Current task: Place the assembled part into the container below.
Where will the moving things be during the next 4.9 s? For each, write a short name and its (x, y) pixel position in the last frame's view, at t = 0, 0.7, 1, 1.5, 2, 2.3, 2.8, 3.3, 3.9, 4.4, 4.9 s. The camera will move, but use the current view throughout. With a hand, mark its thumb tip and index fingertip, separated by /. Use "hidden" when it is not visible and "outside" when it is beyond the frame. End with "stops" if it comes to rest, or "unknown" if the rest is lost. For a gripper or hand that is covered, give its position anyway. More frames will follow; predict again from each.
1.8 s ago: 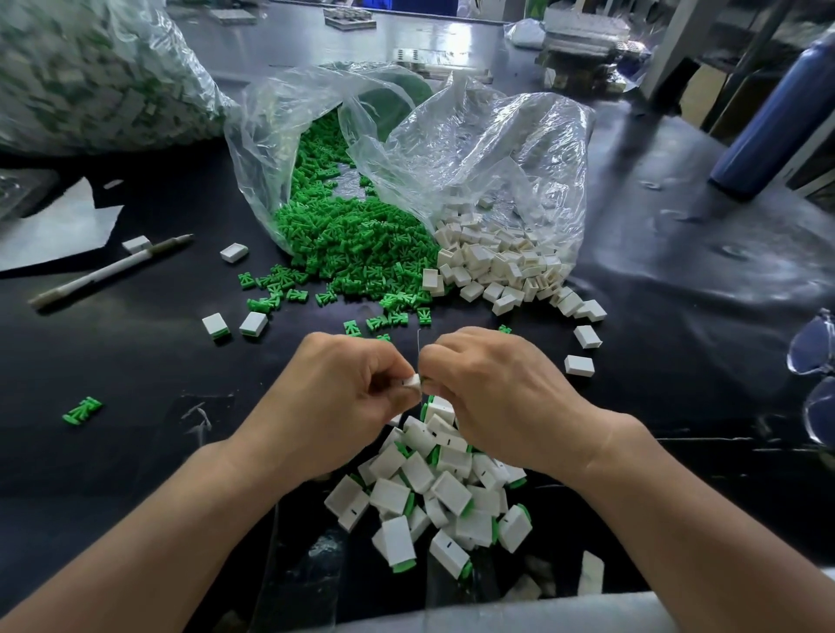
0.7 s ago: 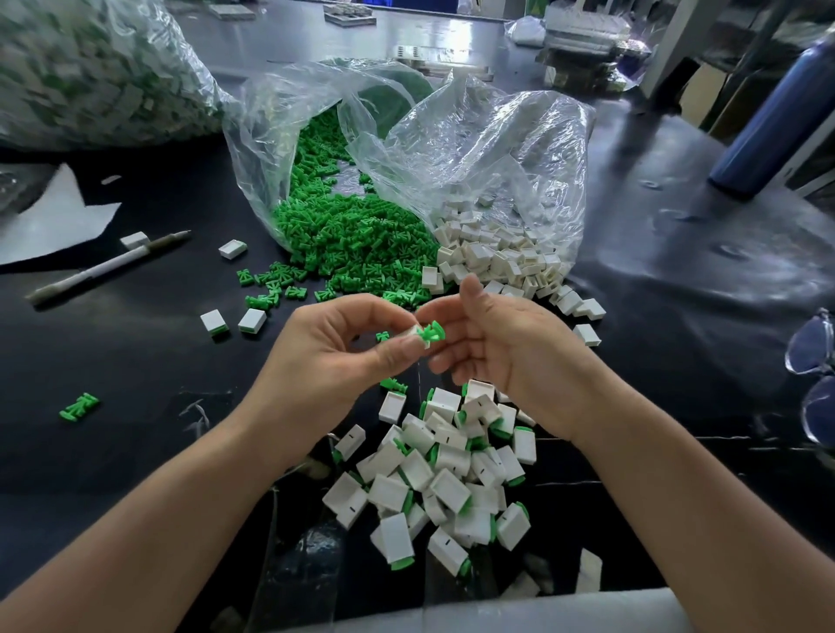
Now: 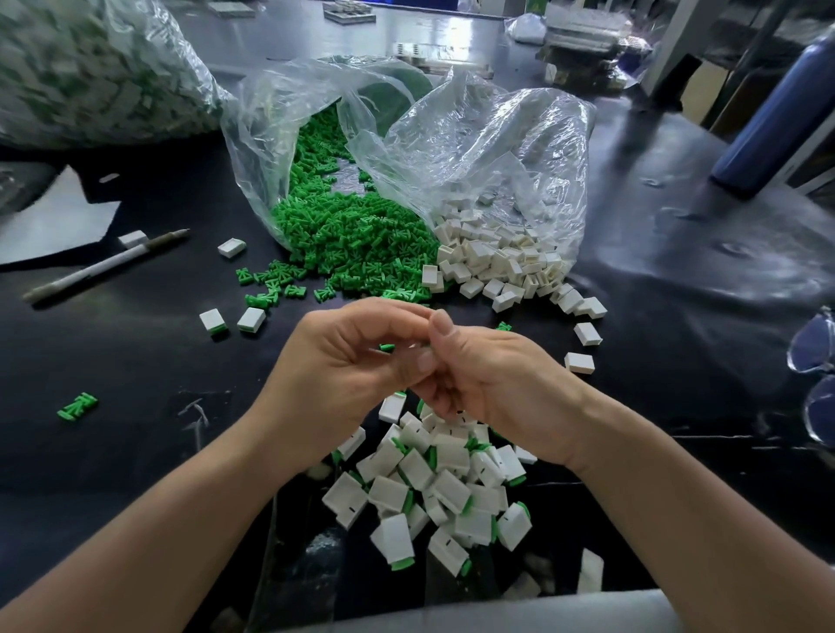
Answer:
white plastic block: hidden hidden hidden hidden hidden hidden (424, 342) hidden hidden (407, 334) (417, 356)
green plastic insert: hidden hidden hidden (440, 357) (438, 348) (436, 342) (434, 333) (428, 349) (423, 348) (426, 330) (428, 325)
left hand: (437, 364)/(460, 347) (434, 363)/(446, 322) (434, 363)/(446, 312) (432, 376)/(458, 333) (434, 371)/(458, 336) (433, 373)/(459, 349) (434, 366)/(448, 326) (439, 371)/(455, 343) (450, 369)/(460, 354) (434, 349)/(440, 341) (440, 367)/(439, 382)
right hand: (433, 321)/(408, 381) (425, 335)/(401, 384) (421, 331)/(380, 361) (418, 312)/(346, 338) (427, 334)/(417, 384) (424, 332)/(425, 388) (428, 296)/(389, 354) (419, 317)/(374, 356) (403, 317)/(357, 361) (425, 304)/(430, 347) (415, 331)/(447, 370)

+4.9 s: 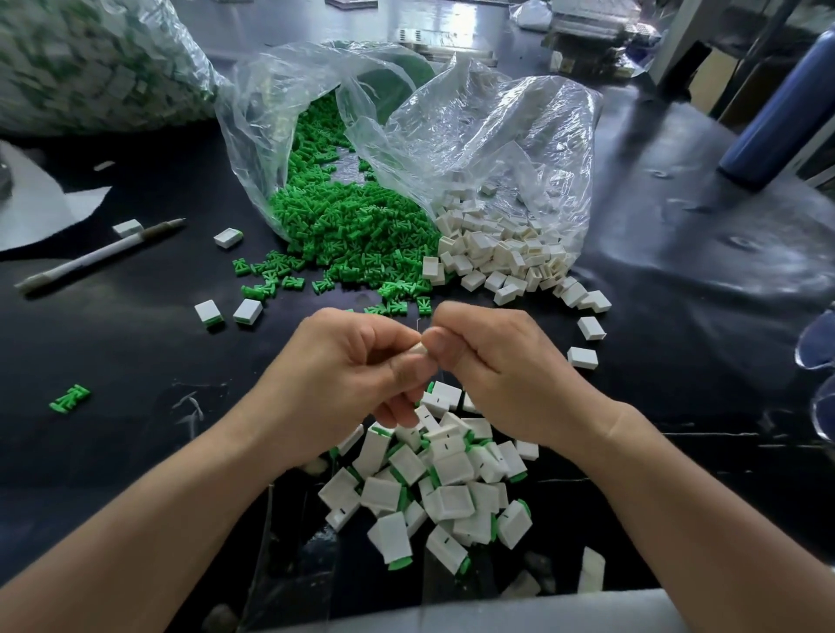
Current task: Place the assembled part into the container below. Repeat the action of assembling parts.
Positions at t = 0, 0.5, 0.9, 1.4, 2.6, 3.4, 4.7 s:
white plastic block: (416, 350) (416, 320) (429, 328) hidden (426, 353) (422, 353) (449, 445)
green plastic insert: (427, 318) (429, 313) (438, 322) (424, 337) (423, 339) hidden (469, 438)
left hand: (440, 361)/(439, 376) (432, 342)/(443, 327) (440, 349)/(462, 325) (439, 360)/(461, 334) (423, 350)/(453, 338) (418, 351)/(452, 340) (428, 353)/(432, 313)
right hand: (415, 324)/(448, 364) (478, 250)/(441, 342) (433, 275)/(384, 347) (422, 305)/(397, 379) (420, 315)/(382, 379) (410, 310)/(396, 377) (409, 329)/(421, 324)

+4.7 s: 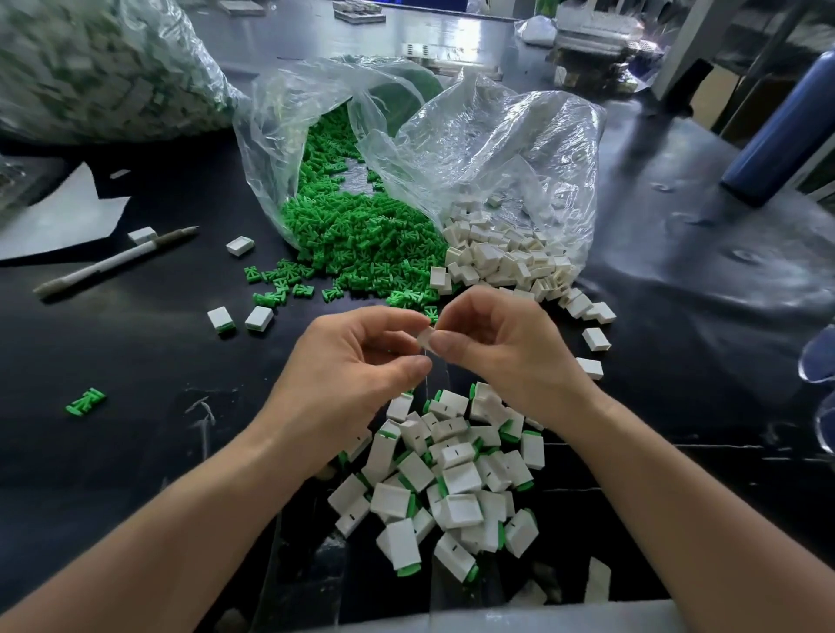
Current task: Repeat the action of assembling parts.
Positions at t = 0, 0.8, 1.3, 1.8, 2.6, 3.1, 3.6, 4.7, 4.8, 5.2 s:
white plastic block: (428, 339) (420, 346) (416, 348) (417, 345) (414, 347) (419, 340) (430, 334) (430, 354) (430, 357) hidden
green plastic insert: hidden (460, 330) (448, 332) (432, 336) (426, 346) (438, 338) (445, 332) (430, 342) (430, 344) hidden
left hand: (437, 362)/(443, 323) (421, 350)/(429, 340) (431, 358)/(436, 348) (432, 353)/(432, 344) (437, 361)/(431, 357) (441, 366)/(433, 349) (441, 355)/(453, 342) (446, 370)/(443, 340) (433, 358)/(444, 341) (452, 366)/(447, 352)
right hand: (418, 338)/(431, 333) (443, 325)/(434, 303) (451, 328)/(460, 326) (428, 342)/(416, 328) (425, 346)/(434, 369) (422, 343)/(436, 366) (451, 294)/(396, 367) (430, 326)/(390, 370) (432, 325)/(392, 387) (426, 327)/(402, 381)

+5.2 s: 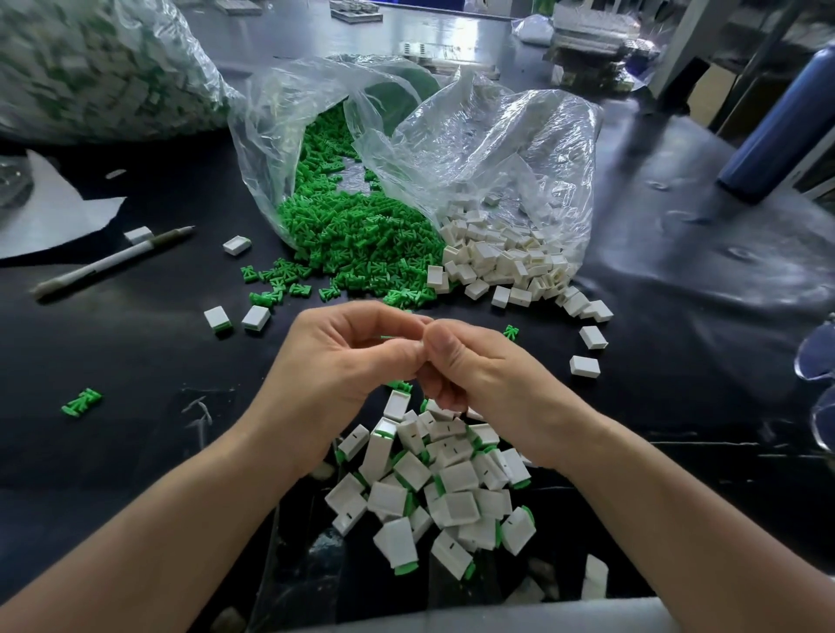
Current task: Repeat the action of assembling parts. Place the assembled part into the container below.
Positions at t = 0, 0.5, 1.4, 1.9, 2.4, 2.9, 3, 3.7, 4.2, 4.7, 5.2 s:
white plastic block: hidden hidden (436, 370) (452, 430) stops
white plastic block: hidden hidden hidden hidden hidden (448, 294) (434, 303) (374, 310) (384, 318) (398, 325) (399, 324)
green plastic insert: hidden hidden hidden hidden (388, 343) (388, 343) (388, 343) (388, 343) (428, 336) (405, 320) (405, 322)
left hand: (448, 365)/(443, 351) (435, 362)/(451, 352) (449, 370)/(447, 363) (396, 325)/(403, 323) (379, 331)/(389, 321) (386, 326)/(394, 321) (398, 324)/(401, 312) (372, 310)/(372, 302) (393, 327)/(390, 313) (410, 334)/(404, 322) (413, 333)/(409, 324)
right hand: (421, 325)/(397, 379) (411, 329)/(368, 325) (453, 298)/(450, 342) (451, 315)/(454, 297) (449, 286)/(440, 262) (435, 297)/(433, 266) (421, 310)/(420, 275) (395, 330)/(376, 312) (421, 307)/(425, 329) (414, 306)/(401, 307) (409, 314)/(411, 338)

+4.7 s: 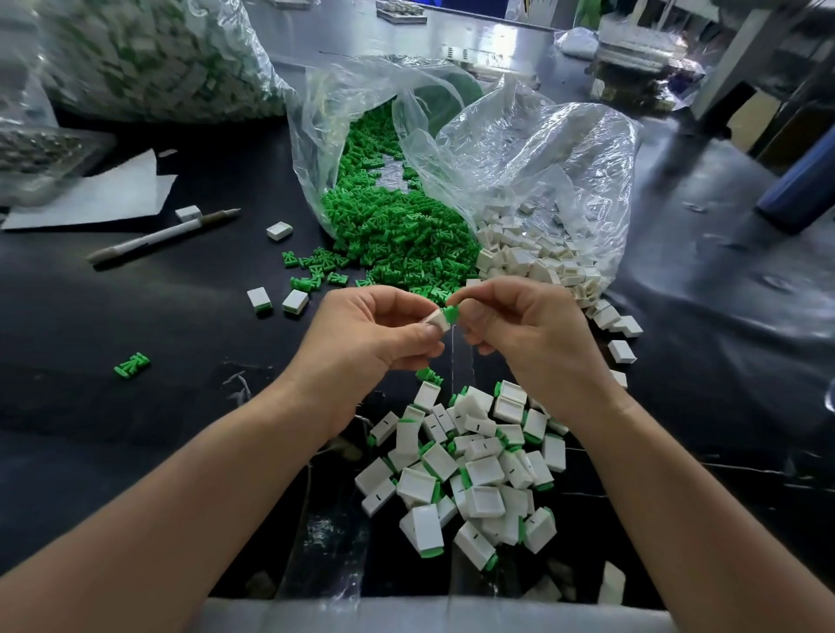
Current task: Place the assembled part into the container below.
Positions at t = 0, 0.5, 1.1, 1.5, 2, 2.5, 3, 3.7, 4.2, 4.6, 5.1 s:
white plastic block: (436, 320) (438, 319) (443, 344) (447, 314) (451, 324) (456, 334) hidden hidden hidden hidden hidden
left hand: (447, 330)/(443, 318) (450, 329)/(448, 320) (461, 357)/(461, 350) (457, 330)/(459, 313) (459, 339)/(469, 317) (457, 334)/(475, 324) (459, 338)/(479, 328) (441, 337)/(463, 328) (445, 345)/(463, 331) (448, 342)/(469, 326) (458, 340)/(475, 324)
right hand: (453, 303)/(442, 303) (447, 310)/(448, 334) (450, 338)/(464, 354) (475, 280)/(423, 340) (460, 298)/(429, 351) (460, 299)/(442, 350) (453, 310)/(429, 358) (433, 321)/(437, 358) (432, 323)/(436, 369) (435, 321)/(440, 365) (437, 317)/(440, 361)

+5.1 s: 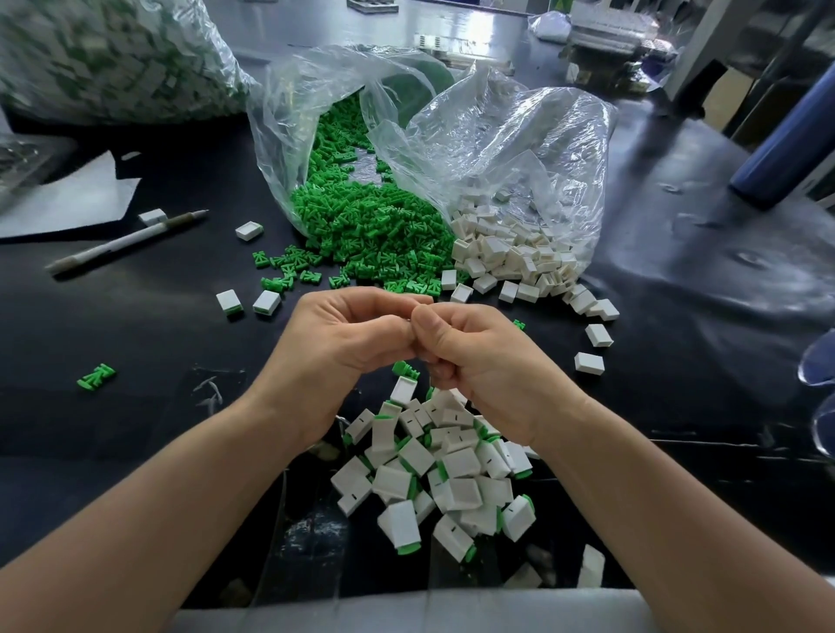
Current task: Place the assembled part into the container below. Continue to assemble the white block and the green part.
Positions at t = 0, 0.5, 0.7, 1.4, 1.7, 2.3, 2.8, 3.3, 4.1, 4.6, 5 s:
white plastic block: hidden (419, 329) (410, 320) (466, 357) (466, 357) (466, 357) (466, 357) (466, 357) (466, 357) (466, 357) hidden
green plastic insert: hidden (419, 316) (418, 303) (470, 370) (470, 370) (470, 370) (470, 370) (470, 370) (470, 370) (470, 370) hidden
white plastic block: (461, 294) (461, 294) (461, 301) (461, 317) (436, 308) (383, 302) (382, 299) (384, 300) (410, 318) stops
green plastic insert: hidden hidden hidden hidden hidden hidden (425, 304) (442, 312) (436, 303) (422, 321) (423, 319)
left hand: (427, 333)/(443, 316) (422, 325)/(444, 314) (414, 310)/(424, 306) (425, 328)/(435, 336) (415, 318)/(416, 293) (389, 302)/(390, 290) (389, 298)/(387, 288) (391, 301)/(391, 289) (422, 324)/(424, 312) (424, 329)/(424, 317) (427, 331)/(425, 318)
right hand: (409, 311)/(411, 355) (413, 294)/(420, 349) (436, 274)/(417, 335) (463, 314)/(452, 296) (439, 310)/(426, 287) (387, 319)/(390, 266) (423, 311)/(411, 285) (447, 297)/(439, 277) (432, 308)/(428, 295) (421, 313)/(411, 309) (415, 323)/(420, 333)

